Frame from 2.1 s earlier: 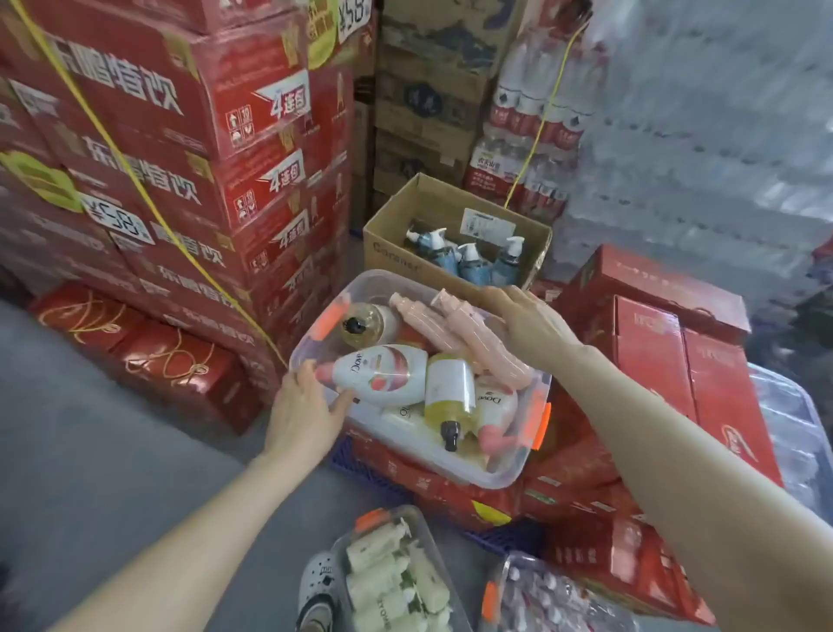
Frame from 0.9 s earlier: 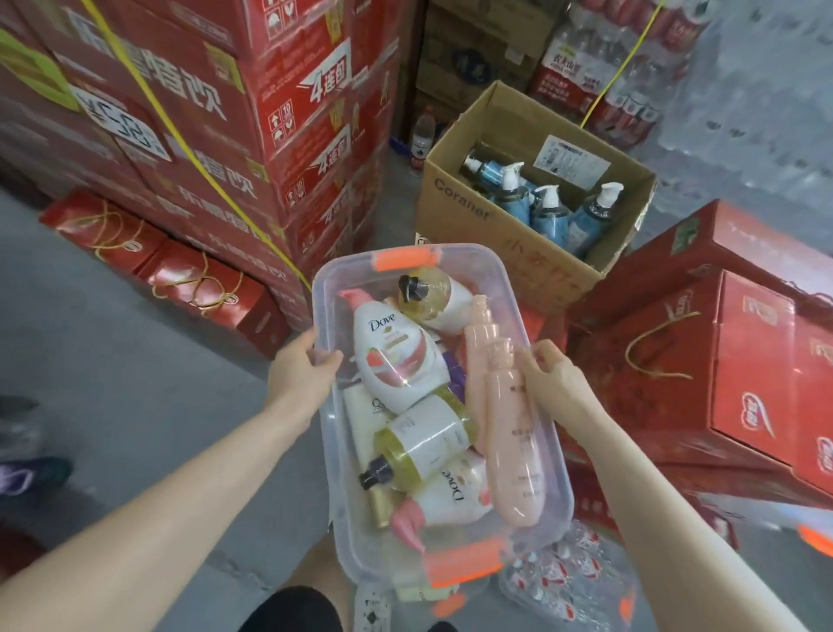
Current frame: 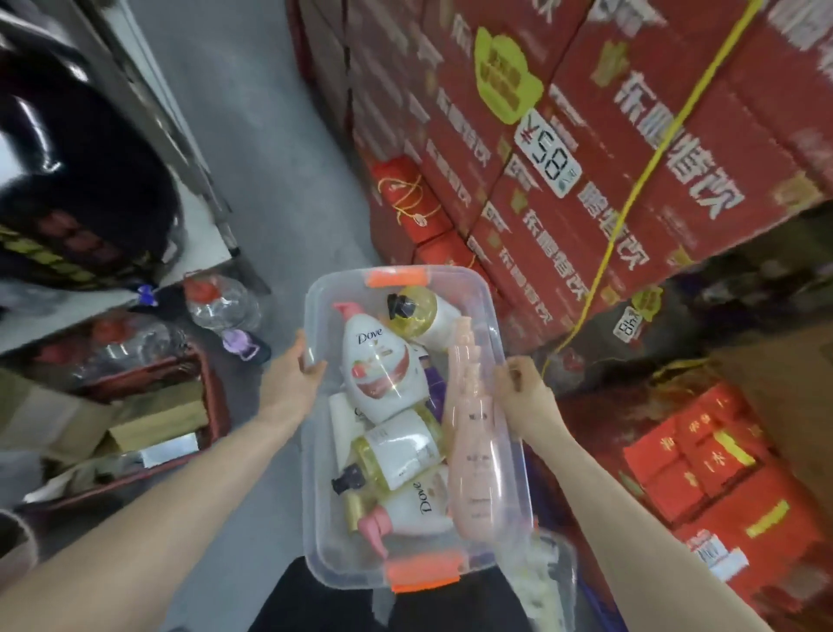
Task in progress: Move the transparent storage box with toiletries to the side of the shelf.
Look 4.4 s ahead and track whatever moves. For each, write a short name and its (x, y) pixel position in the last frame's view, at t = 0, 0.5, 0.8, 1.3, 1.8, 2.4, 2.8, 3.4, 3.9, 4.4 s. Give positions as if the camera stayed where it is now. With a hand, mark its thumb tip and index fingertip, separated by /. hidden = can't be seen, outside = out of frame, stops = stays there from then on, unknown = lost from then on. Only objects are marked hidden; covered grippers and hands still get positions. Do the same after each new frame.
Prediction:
clear storage box of assorted toiletries: (414, 424) (306, 161) (271, 54) outside outside outside outside outside outside outside
left hand: (322, 360)/(311, 330) (206, 117)/(197, 99) (176, 5)/outside outside outside outside outside outside outside outside
right hand: (499, 364)/(498, 369) (356, 76)/(358, 81) outside outside outside outside outside outside outside outside

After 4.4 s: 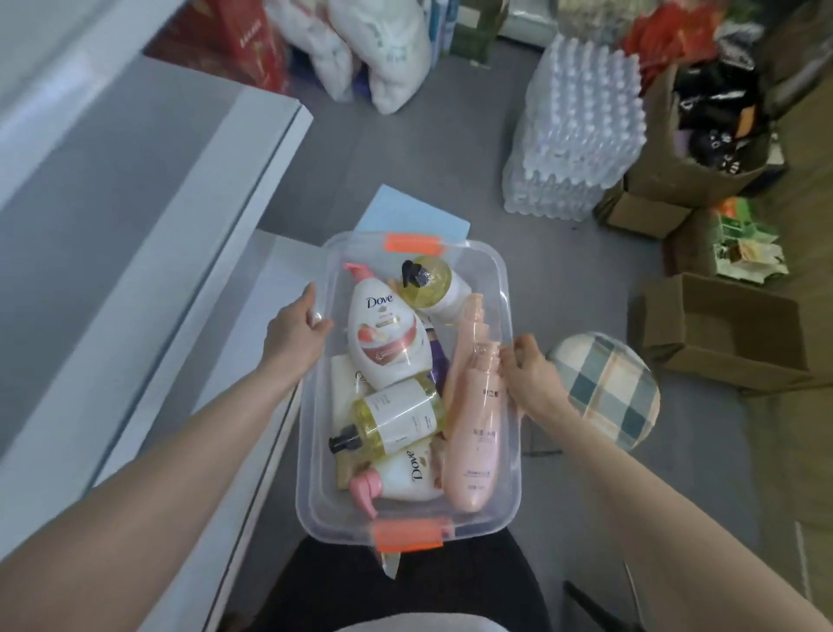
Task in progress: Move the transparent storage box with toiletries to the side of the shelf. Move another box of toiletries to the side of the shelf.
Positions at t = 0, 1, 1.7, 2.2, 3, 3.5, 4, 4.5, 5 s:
clear storage box of assorted toiletries: (410, 388) (416, 204) (418, 187) (476, 194) hidden hidden hidden hidden hidden
left hand: (327, 316)/(310, 281) (374, 151)/(368, 135) (383, 163)/(377, 148) (346, 176)/(336, 155) unknown
right hand: (504, 344)/(508, 354) (479, 193)/(481, 202) (484, 179)/(485, 178) (440, 153)/(408, 130) unknown

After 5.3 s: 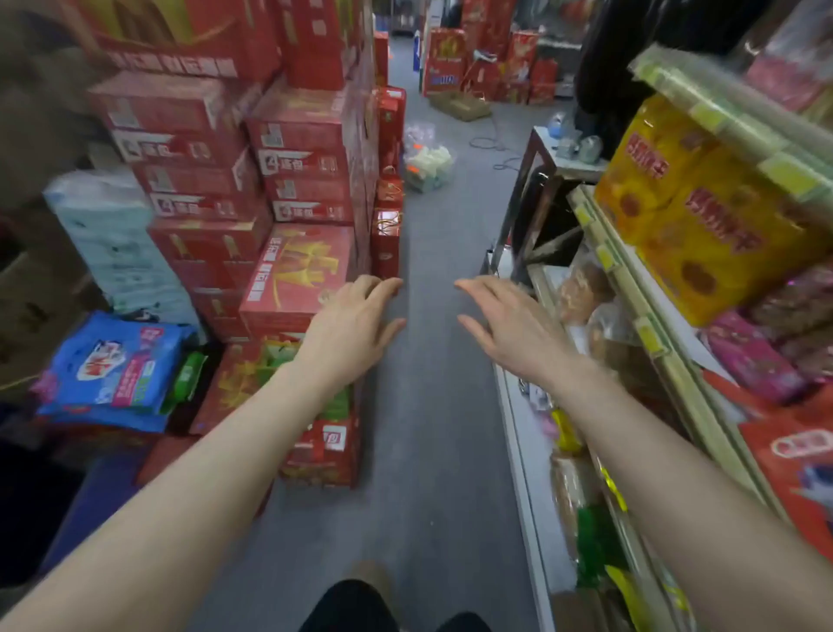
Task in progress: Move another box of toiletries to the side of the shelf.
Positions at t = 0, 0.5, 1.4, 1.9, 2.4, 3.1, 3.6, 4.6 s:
left hand: (401, 322)/(395, 284) (424, 147)/(419, 130) (425, 58)/(422, 50) (431, 53)/(428, 47) (437, 67)/(436, 60) (425, 142)/(422, 141) (425, 151)/(419, 149) (424, 149)/(424, 152)
right hand: (467, 319)/(466, 287) (458, 145)/(459, 130) (452, 65)/(453, 59) (455, 56)/(454, 53) (457, 68)/(457, 65) (448, 146)/(452, 148) (445, 162)/(447, 164) (456, 155)/(456, 156)

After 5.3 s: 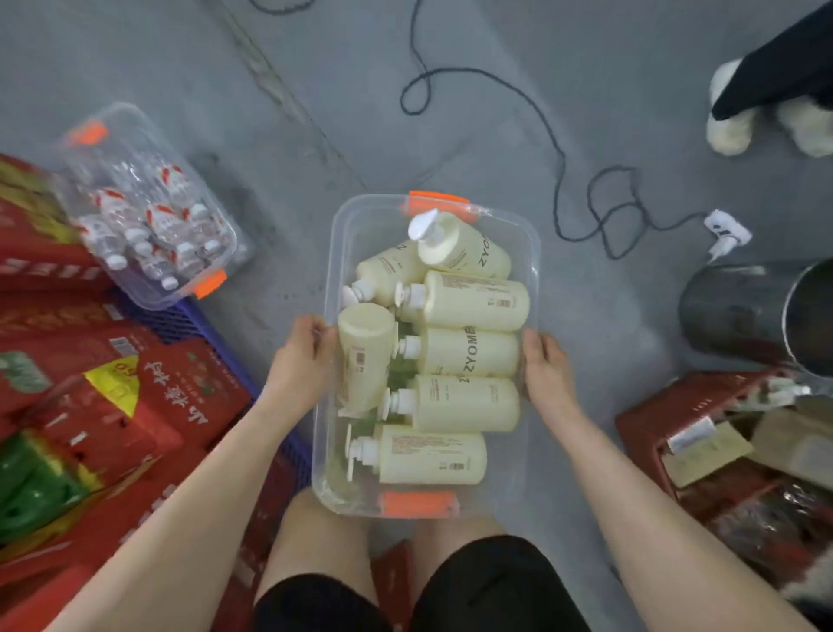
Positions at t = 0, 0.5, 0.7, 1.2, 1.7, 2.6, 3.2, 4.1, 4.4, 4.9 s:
clear storage box of cream pump bottles: (427, 354) (581, 426) (625, 534) outside outside outside outside outside outside outside
left hand: (332, 327)/(326, 335) (556, 301)/(536, 312) (683, 395)/(647, 393) outside outside outside outside outside outside outside
right hand: (530, 328)/(518, 348) (765, 515)/(713, 495) outside outside outside outside outside outside outside outside

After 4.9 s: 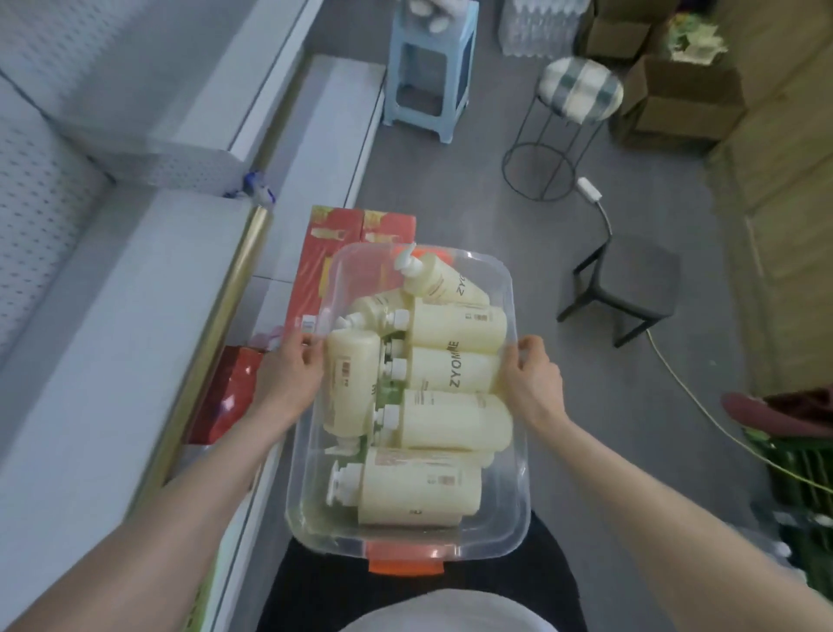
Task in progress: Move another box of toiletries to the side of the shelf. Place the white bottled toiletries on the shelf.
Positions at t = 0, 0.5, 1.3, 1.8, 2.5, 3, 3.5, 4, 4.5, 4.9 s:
clear storage box of cream pump bottles: (410, 404) (371, 294) (356, 297) (325, 291) stops
cream ZYOME pump bottle: (450, 421) (450, 421) (450, 421) (450, 421) (450, 421) (376, 254) (361, 269) (364, 253) (374, 155) outside
cream ZYOME pump bottle: (454, 324) (454, 324) (454, 324) (454, 324) (454, 324) (381, 187) (393, 132) (390, 142) (413, 25) outside
left hand: (319, 337)/(318, 343) (281, 195)/(282, 204) (287, 194)/(287, 203) (310, 210)/(298, 207) (349, 244)/(316, 250) (379, 235)/(349, 230) (384, 238)/(343, 264) (378, 221)/(353, 250) (380, 147)/(341, 164) outside
right hand: (514, 345)/(513, 351) (439, 208)/(442, 220) (419, 221)/(423, 234) (433, 164)/(430, 163) (379, 219)/(385, 189) (380, 211)/(383, 192) (387, 159)/(376, 147) (381, 165)/(368, 162) (377, 69)/(367, 67) outside

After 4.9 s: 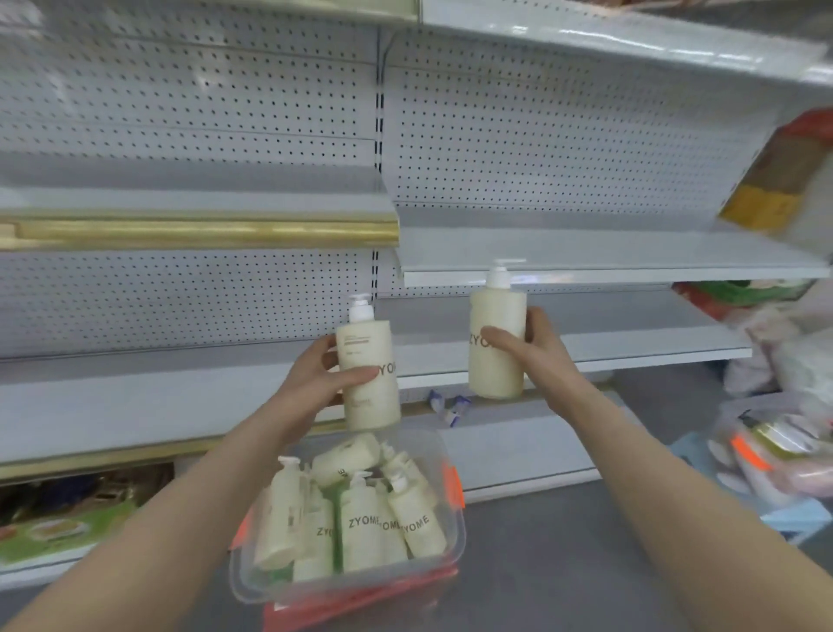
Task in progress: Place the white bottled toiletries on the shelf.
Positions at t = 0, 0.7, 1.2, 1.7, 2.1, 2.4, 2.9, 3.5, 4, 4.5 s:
cream ZYOME pump bottle: (368, 371) (465, 245) (455, 225) (447, 226) (433, 224) (430, 223) (425, 220) (425, 221) (425, 221) hidden
cream ZYOME pump bottle: (497, 340) (564, 232) (520, 219) (497, 219) (470, 210) (446, 202) (436, 201) (445, 196) (445, 196) hidden
left hand: (378, 372)/(357, 339) (478, 249)/(452, 216) (465, 231)/(445, 199) (466, 250)/(432, 224) (444, 249)/(417, 226) (439, 247)/(416, 225) (434, 245)/(410, 223) (441, 259)/(416, 234) (419, 322)/(411, 294) (324, 502)/(308, 478)
right hand: (487, 331)/(504, 315) (556, 225)/(569, 212) (510, 219)/(523, 202) (488, 216)/(499, 191) (463, 203)/(468, 182) (439, 196)/(443, 176) (431, 196)/(429, 176) (476, 216)/(472, 195) (476, 298)/(473, 278) (412, 475)/(414, 448)

